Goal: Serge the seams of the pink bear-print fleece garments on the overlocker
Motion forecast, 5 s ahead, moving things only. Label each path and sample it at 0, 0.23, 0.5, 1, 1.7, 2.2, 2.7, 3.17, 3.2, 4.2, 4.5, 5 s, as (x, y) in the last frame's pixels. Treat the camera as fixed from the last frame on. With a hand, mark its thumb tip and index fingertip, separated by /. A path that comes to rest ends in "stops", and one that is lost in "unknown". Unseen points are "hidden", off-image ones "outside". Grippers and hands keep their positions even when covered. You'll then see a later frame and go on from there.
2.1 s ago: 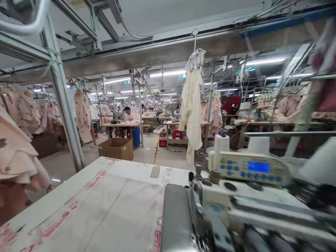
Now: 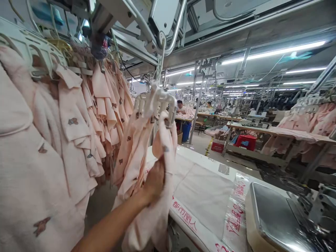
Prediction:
pink bear-print fleece garment: (147, 178) (150, 179) (146, 183) (133, 193) (204, 204) (204, 182) (215, 187) (225, 195) (224, 194) (211, 191) (215, 193) (223, 194)
left hand: (167, 164)/(166, 157) (148, 157)/(142, 148) unknown

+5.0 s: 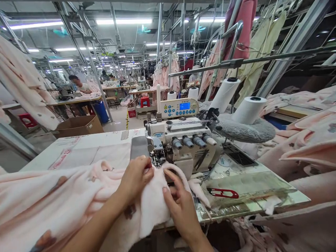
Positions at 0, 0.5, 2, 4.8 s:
pink bear-print fleece garment: (76, 203) (81, 202) (71, 217) hidden
left hand: (150, 168)/(149, 173) (149, 164)/(149, 168) (157, 207)/(160, 207) unknown
right hand: (164, 189)/(162, 173) (165, 183)/(160, 170) (164, 210)/(163, 216) (186, 201)/(182, 189)

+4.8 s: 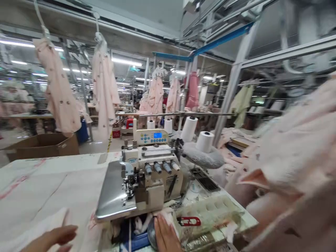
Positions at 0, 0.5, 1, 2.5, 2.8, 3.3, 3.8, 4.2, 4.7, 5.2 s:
pink bear-print fleece garment: hidden hidden hidden outside outside outside outside outside (24, 247) (29, 247)

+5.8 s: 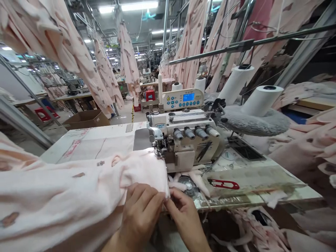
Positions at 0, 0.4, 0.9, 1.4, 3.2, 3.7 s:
pink bear-print fleece garment: (79, 196) (80, 193) (86, 192) (79, 187) (60, 210) (60, 201)
left hand: (158, 197)/(163, 197) (158, 203)/(164, 200) (148, 151)/(146, 151) (147, 139)/(144, 139) (166, 209)/(161, 191) unknown
right hand: (162, 196)/(163, 204) (172, 194)/(166, 187) (173, 190)/(166, 189) (166, 163)/(163, 162) (182, 199)/(181, 183) unknown

